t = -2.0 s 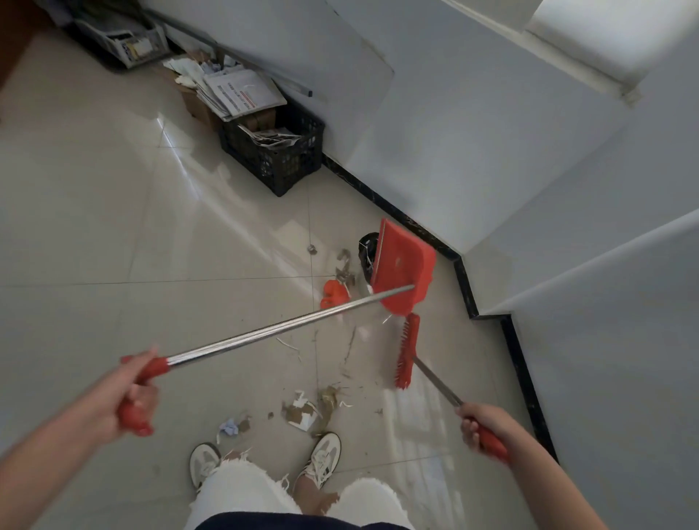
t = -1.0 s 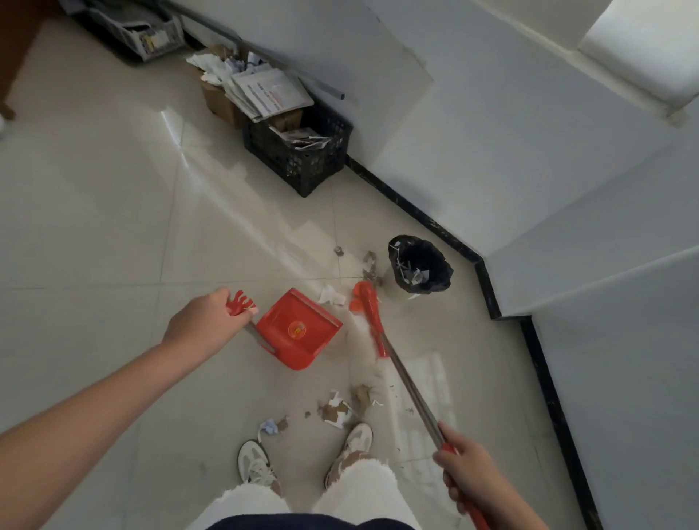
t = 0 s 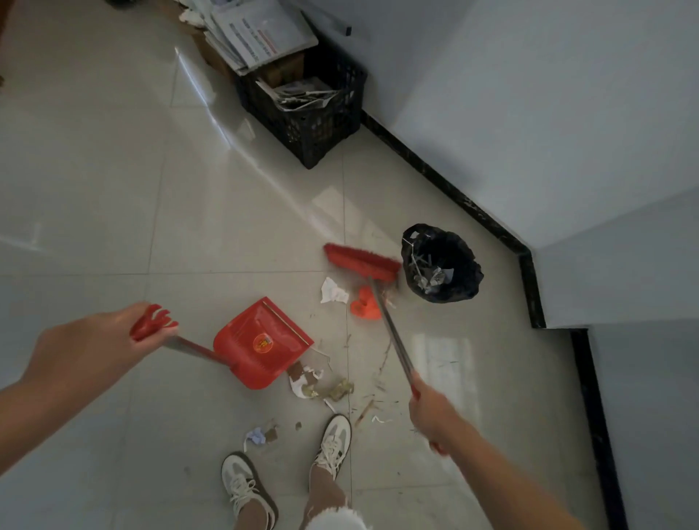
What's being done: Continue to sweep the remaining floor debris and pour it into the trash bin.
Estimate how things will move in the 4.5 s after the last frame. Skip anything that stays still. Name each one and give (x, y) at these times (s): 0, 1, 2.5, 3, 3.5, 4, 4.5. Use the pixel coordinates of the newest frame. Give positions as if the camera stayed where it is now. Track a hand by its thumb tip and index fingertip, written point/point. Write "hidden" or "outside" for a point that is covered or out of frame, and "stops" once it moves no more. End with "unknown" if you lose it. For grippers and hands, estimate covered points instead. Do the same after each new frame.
red broom with metal handle: (387, 315) (359, 390) (199, 373) (287, 506) outside (239, 529) (158, 510)
red long-handled dustpan: (261, 344) (142, 335) outside (30, 361) (147, 417) (185, 420) (166, 420)
crumpled orange wrapper: (366, 305) (305, 403) (210, 463) (179, 483) (192, 501) (216, 505) (117, 472)
crumpled white paper: (333, 292) (333, 292) (333, 292) (333, 292) (333, 292) (215, 472) (179, 493)
brown cardboard scrap: (340, 389) (340, 389) (340, 389) (340, 389) (340, 389) (213, 523) hidden
left hand: (171, 323)/(158, 312) (13, 334)/(8, 318) outside outside (120, 379)/(139, 364) (135, 393)/(132, 383) (126, 398)/(126, 386)
right hand: (421, 392)/(411, 364) (364, 471)/(368, 446) (284, 453)/(269, 413) outside outside outside outside

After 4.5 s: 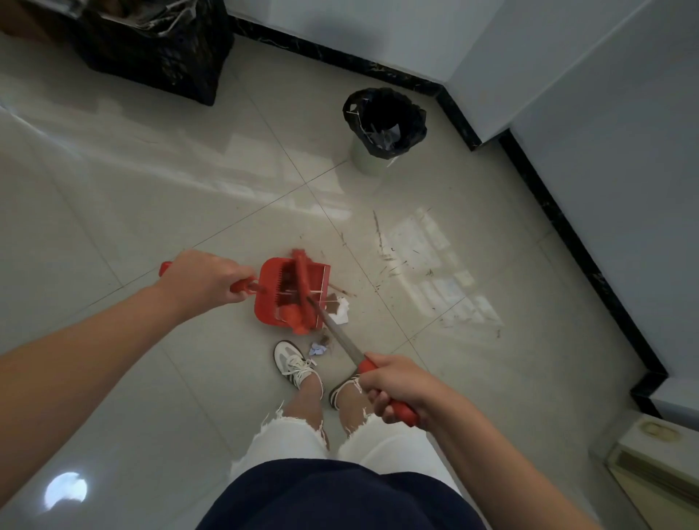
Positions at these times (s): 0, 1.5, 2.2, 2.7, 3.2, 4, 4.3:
red broom with metal handle: (333, 328) (320, 318) (441, 276) (414, 298) (367, 446) outside outside
red long-handled dustpan: (286, 292) (265, 298) (274, 322) (251, 322) (208, 425) outside outside
crumpled orange wrapper: (293, 314) (265, 301) (274, 324) (250, 325) (208, 421) outside outside
small crumpled blue paper: (317, 350) (317, 350) (317, 350) (317, 350) (317, 350) (284, 511) hidden
brown cardboard scrap: hidden hidden (290, 322) (257, 312) (228, 373) (283, 450) (284, 433)
left hand: (246, 291)/(236, 288) (207, 308)/(198, 308) (197, 340)/(185, 326) (107, 415)/(81, 392) outside/(33, 510) outside outside
right hand: (368, 389)/(354, 365) (359, 360)/(362, 350) (481, 332)/(472, 322) (434, 356)/(427, 344) outside/(403, 485) outside outside

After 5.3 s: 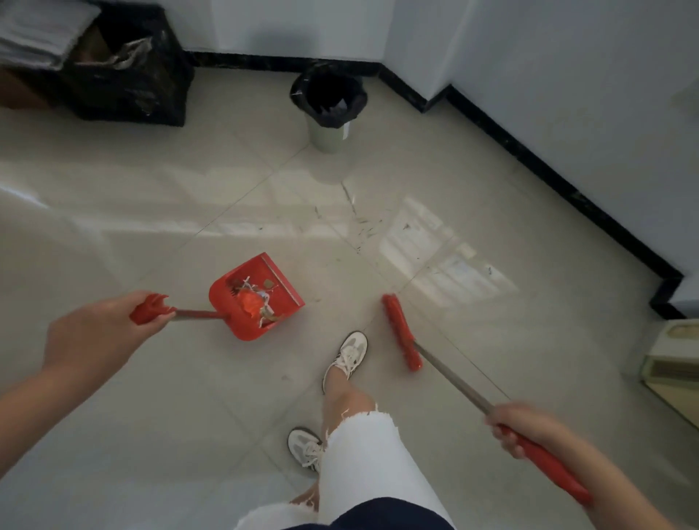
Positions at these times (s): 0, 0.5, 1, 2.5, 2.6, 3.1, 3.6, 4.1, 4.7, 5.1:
red broom with metal handle: (446, 373) (505, 236) (417, 245) (290, 171) (303, 136) (273, 41) (289, 57) (262, 74) (267, 65) (286, 91)
red long-handled dustpan: (255, 297) (314, 207) (357, 143) (273, 46) (262, 7) outside outside (249, 9) outside outside
crumpled orange wrapper: (250, 303) (310, 210) (351, 144) (269, 45) (258, 6) outside outside (245, 8) outside outside
brown cardboard scrap: (269, 318) (319, 227) (355, 162) (264, 58) (252, 17) outside hidden hidden hidden outside
right hand: (494, 437)/(503, 437) (511, 273)/(504, 268) (411, 291)/(410, 282) (282, 173)/(287, 161) (289, 145)/(294, 131) (226, 51)/(224, 44) (254, 73)/(264, 72) (216, 81)/(225, 89) (221, 87)/(250, 87) (248, 113)/(252, 111)

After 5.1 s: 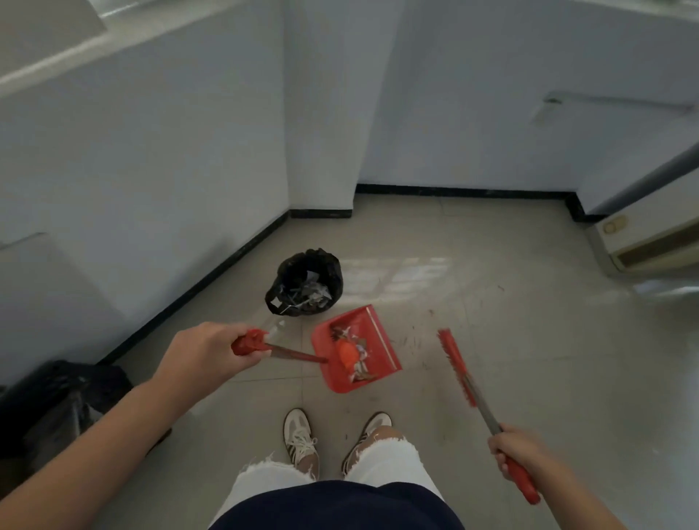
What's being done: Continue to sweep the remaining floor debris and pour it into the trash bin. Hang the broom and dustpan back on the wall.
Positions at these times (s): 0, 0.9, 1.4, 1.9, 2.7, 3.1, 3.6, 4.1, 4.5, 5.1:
red broom with metal handle: (476, 397) (400, 361) (397, 362) (390, 365) (453, 364) (519, 395) (505, 362) (465, 327) (459, 337) (458, 341)
red long-handled dustpan: (352, 350) (322, 296) (294, 289) (297, 280) (386, 263) (433, 306) (451, 337) (442, 333) (432, 331) (424, 324)
crumpled orange wrapper: (346, 354) (323, 300) (268, 309) (313, 299) stops
crumpled white paper: hidden hidden (257, 287) (305, 285) stops
left hand: (269, 353)/(262, 340) (129, 420)/(122, 452) (130, 479)/(126, 501) (171, 490)/(163, 509) (160, 343)/(167, 360) (365, 320)/(354, 320) (419, 369)/(415, 361) (426, 377)/(441, 345) (416, 357)/(438, 351) (419, 361)/(430, 345)
right hand: (504, 461)/(494, 451) (439, 400)/(426, 372) (440, 400)/(430, 372) (435, 404)/(426, 375) (488, 410)/(481, 386) (546, 448)/(548, 439) (517, 400)/(511, 388) (469, 363)/(465, 356) (468, 360)/(466, 351) (458, 344)/(460, 346)

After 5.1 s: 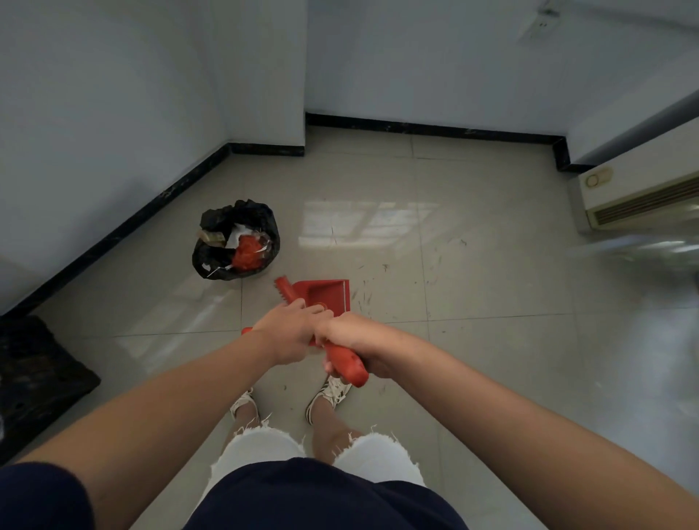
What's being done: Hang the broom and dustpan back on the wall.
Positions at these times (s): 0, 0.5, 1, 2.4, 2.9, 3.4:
red broom with metal handle: (322, 337) (358, 291) (389, 135) outside outside outside
red long-handled dustpan: (322, 299) (338, 328) (401, 242) outside outside outside
left hand: (309, 343)/(327, 323) (348, 293)/(346, 273) (380, 132)/(363, 103) outside unknown
right hand: (323, 340)/(322, 343) (361, 288)/(352, 276) (413, 30)/(413, 4) outside outside outside

